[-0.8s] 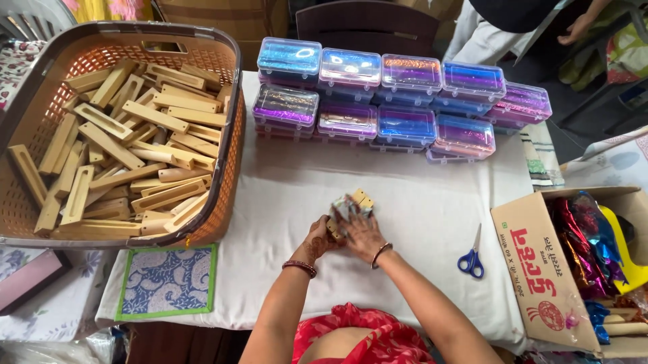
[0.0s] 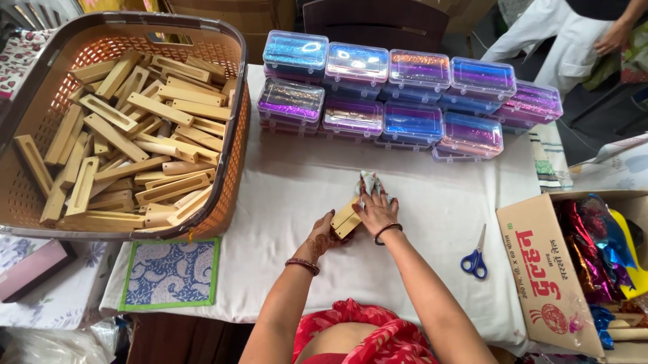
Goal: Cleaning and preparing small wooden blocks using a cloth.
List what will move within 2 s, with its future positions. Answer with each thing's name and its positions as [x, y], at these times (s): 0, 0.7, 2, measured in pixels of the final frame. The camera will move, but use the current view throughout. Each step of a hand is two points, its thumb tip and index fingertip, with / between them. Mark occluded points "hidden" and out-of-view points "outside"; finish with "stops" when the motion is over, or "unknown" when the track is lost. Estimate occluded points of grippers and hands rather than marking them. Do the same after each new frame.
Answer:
small patterned cleaning cloth: [370, 186] [358, 199] [342, 220]
bunch of small wooden blocks: [347, 217] [342, 222] [360, 211]
right hand: [349, 211]/[355, 200] [341, 227]/[351, 197] [333, 254]/[339, 216]

